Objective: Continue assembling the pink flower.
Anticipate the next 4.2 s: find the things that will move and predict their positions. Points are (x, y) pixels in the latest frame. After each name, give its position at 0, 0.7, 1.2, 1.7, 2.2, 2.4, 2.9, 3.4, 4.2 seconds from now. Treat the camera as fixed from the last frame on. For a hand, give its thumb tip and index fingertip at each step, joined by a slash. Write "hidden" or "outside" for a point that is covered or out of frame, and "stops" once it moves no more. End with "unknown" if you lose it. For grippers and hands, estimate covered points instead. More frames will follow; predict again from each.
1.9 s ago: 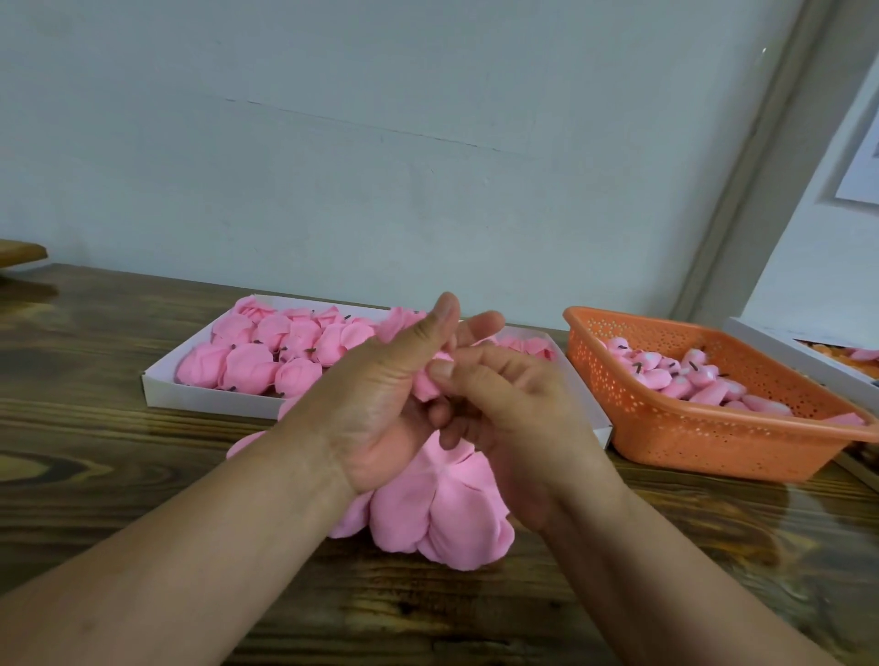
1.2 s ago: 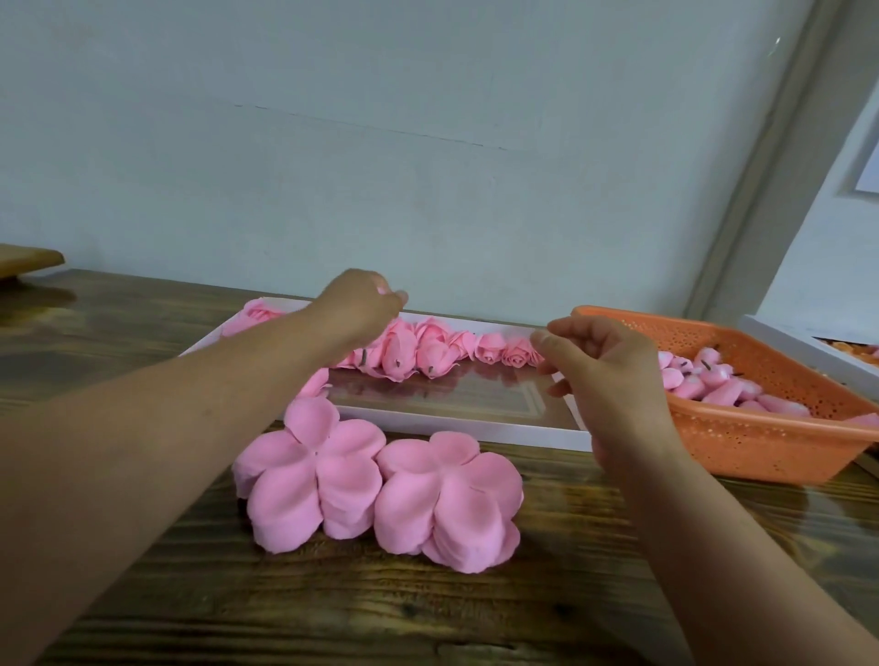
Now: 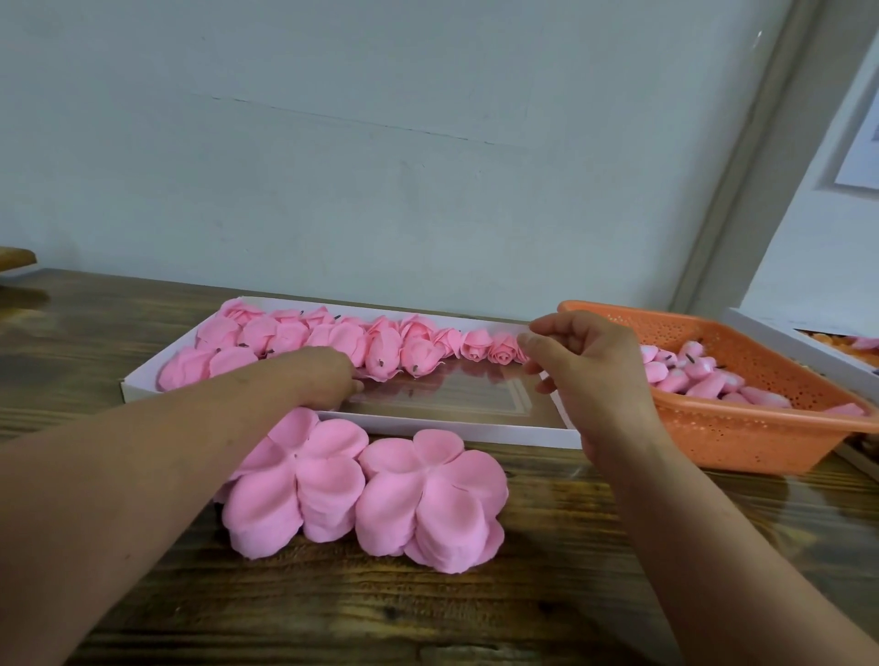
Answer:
pink foam bud core with stem: hidden hidden hidden (751, 359) (667, 317) (634, 337) (595, 371) (533, 398) (516, 421)
pink five-petal foam sheet: (431, 477) (431, 477) (431, 477) (431, 477) (431, 477) (431, 477) (429, 472) (440, 453) (485, 425)
left hand: (356, 379)/(340, 375) (355, 383)/(336, 392) (376, 387)/(339, 384) (441, 428)/(446, 427) (433, 439)/(422, 451) (444, 436)/(445, 427) (418, 434)/(423, 446) (440, 398)/(444, 389) (483, 375)/(487, 408)
right hand: (517, 334)/(524, 329) (726, 400)/(720, 403) (712, 398)/(715, 387) (742, 359)/(753, 364) (668, 318)/(677, 326) (634, 333)/(640, 340) (596, 368)/(602, 380) (512, 403)/(503, 377) (507, 429)/(508, 431)

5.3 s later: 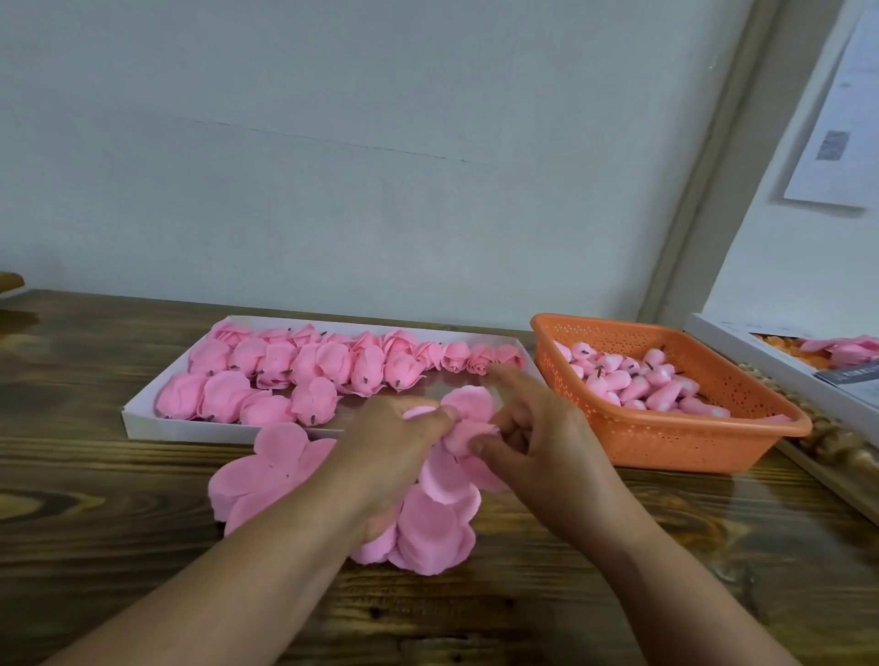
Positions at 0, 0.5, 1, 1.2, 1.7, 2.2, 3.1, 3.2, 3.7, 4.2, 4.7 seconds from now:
pink foam bud core with stem: (470, 438) (473, 423) (481, 429) (481, 424) (470, 439) (478, 427) (484, 438) (482, 448) (480, 429) (484, 425) (479, 438)
pink five-petal foam sheet: (457, 448) (463, 450) (465, 450) (465, 437) (468, 455) (461, 439) (478, 467) (479, 475) (480, 463) (468, 448) (468, 454)
left hand: (455, 403)/(475, 420) (492, 443)/(490, 437) (467, 450)/(472, 432) (450, 419)/(461, 424) (449, 408)/(470, 434) (448, 405)/(457, 413) (449, 445)/(476, 458) (449, 457)/(478, 463) (486, 451)/(489, 446) (456, 454)/(472, 448) (454, 444)/(477, 451)
right hand: (473, 438)/(469, 371) (485, 454)/(472, 428) (468, 444)/(463, 430) (471, 431)/(465, 419) (465, 447)/(451, 435) (473, 437)/(467, 414) (477, 440)/(467, 420) (478, 447)/(464, 430) (472, 431)/(471, 419) (492, 413)/(481, 420) (484, 431)/(474, 433)

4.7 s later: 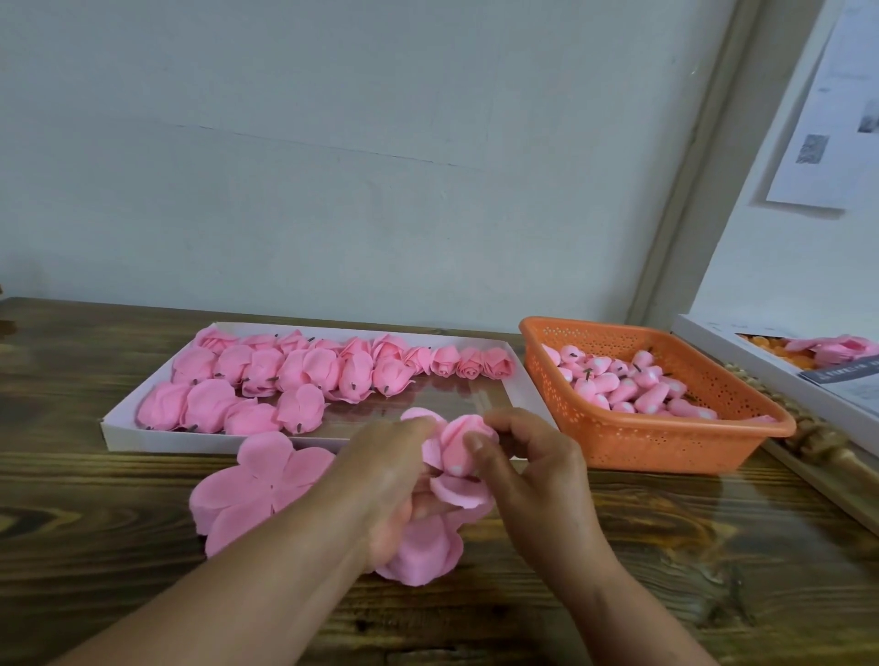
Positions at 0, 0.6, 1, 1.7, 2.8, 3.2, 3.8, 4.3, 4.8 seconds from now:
pink foam bud core with stem: (466, 445) (464, 449) (471, 442) (464, 461) (457, 456) (459, 467) (464, 472) (462, 454) (450, 466)
pink five-petal foam sheet: (455, 461) (464, 475) (465, 472) (457, 491) (447, 454) (455, 466) (460, 471) (462, 454) (448, 469)
left hand: (440, 452)/(463, 457) (449, 358)/(499, 423) (469, 459)/(479, 446) (473, 483)/(487, 475) (432, 437)/(457, 450) (456, 449)/(487, 489) (454, 431)/(478, 450) (453, 458)/(465, 460) (472, 488)/(459, 467)
right hand: (470, 438)/(460, 440) (458, 441)/(463, 450) (465, 428)/(475, 414) (461, 466)/(453, 437) (465, 441)/(461, 440) (457, 457)/(459, 457) (461, 458)/(458, 449) (457, 435)/(462, 423) (443, 440)/(441, 440)

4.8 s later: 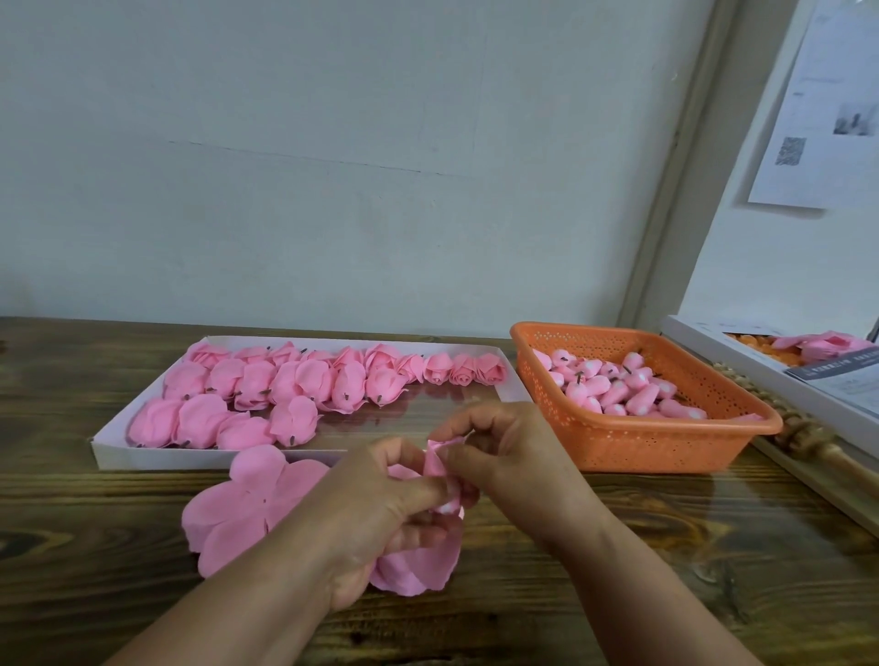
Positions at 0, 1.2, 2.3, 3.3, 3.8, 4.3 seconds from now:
left hand: (464, 496)/(451, 475) (457, 512)/(469, 512) (439, 477)/(457, 460) (442, 491)/(468, 456) (445, 497)/(470, 457) (445, 493)/(457, 440)
right hand: (435, 450)/(431, 449) (442, 459)/(441, 461) (447, 449)/(432, 445) (452, 474)/(466, 455) (444, 469)/(468, 489) (441, 470)/(433, 493)

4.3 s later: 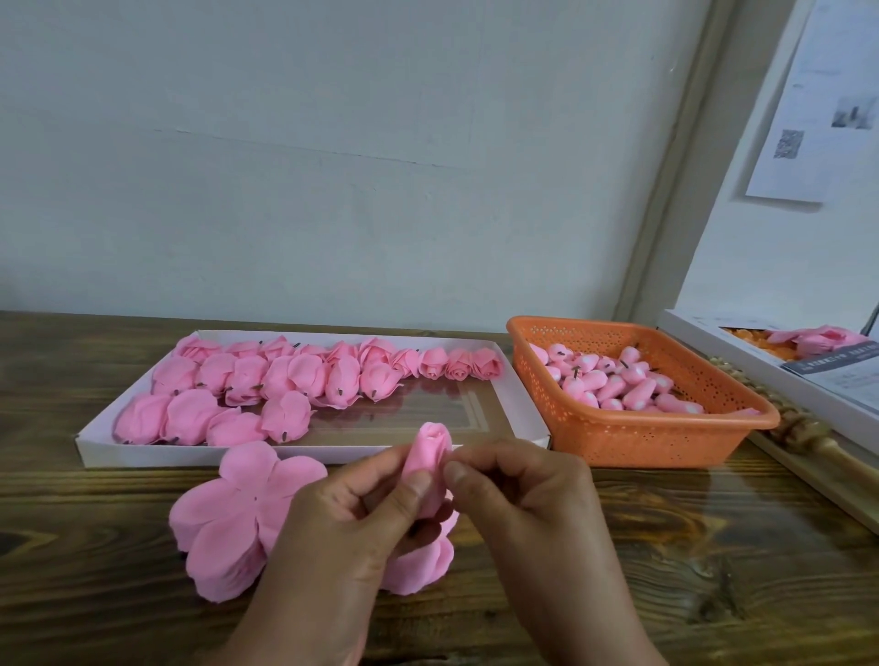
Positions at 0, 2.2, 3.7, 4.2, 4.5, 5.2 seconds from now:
pink foam bud core with stem: (426, 468) hidden (487, 470) (487, 471) (485, 471) (470, 448)
pink five-petal foam sheet: (426, 468) hidden (487, 470) (487, 471) (485, 471) (470, 448)
pink five-petal foam sheet: (253, 499) (253, 499) (253, 499) (239, 497) (245, 497) (395, 498)

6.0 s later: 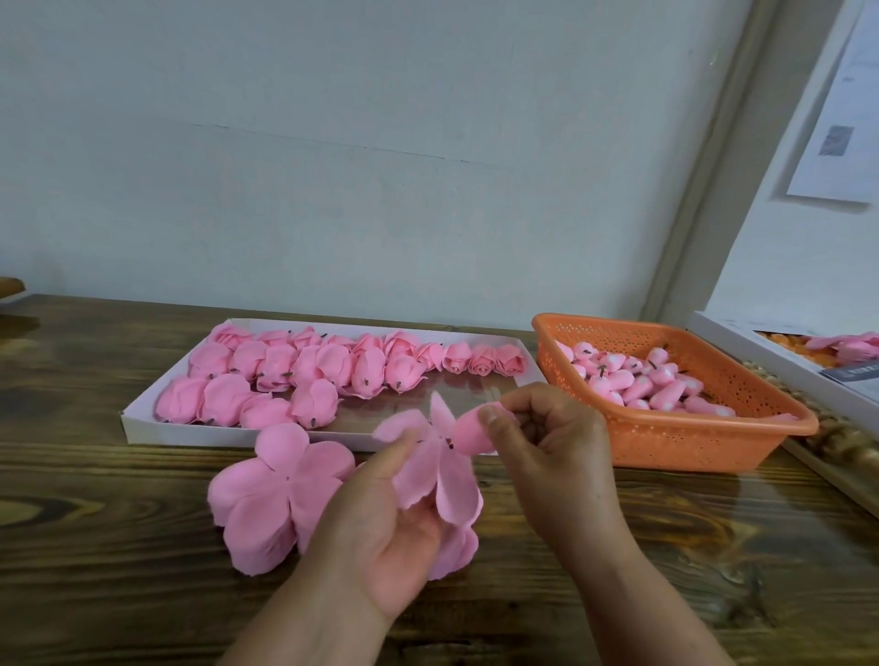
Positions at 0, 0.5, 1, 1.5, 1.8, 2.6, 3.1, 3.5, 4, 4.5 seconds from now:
pink foam bud core with stem: (478, 430) (509, 396) (469, 418) (448, 448) (436, 469) (450, 476) (447, 472) (441, 477) (447, 471) (442, 481)
pink five-petal foam sheet: (478, 430) (509, 396) (469, 418) (448, 448) (436, 469) (450, 476) (447, 472) (441, 477) (447, 471) (442, 481)
pink five-petal foam sheet: (437, 456) (427, 436) (436, 447) (429, 451) (424, 466) (440, 481) (436, 480) (433, 482) (440, 476) (440, 494)
left hand: (429, 425)/(457, 437) (400, 418)/(436, 417) (409, 425)/(448, 438) (429, 445)/(448, 437) (430, 453)/(433, 446) (478, 486)/(474, 488) (452, 459)/(465, 461) (446, 464)/(457, 458) (415, 445)/(449, 486) (421, 442)/(461, 464)
right hand: (480, 411)/(477, 425) (511, 375)/(510, 387) (467, 406)/(469, 421) (446, 441)/(450, 454) (439, 460)/(442, 470) (450, 454)/(446, 473) (448, 447)/(450, 455) (448, 447)/(456, 456) (457, 449)/(470, 470) (438, 456)/(449, 470)

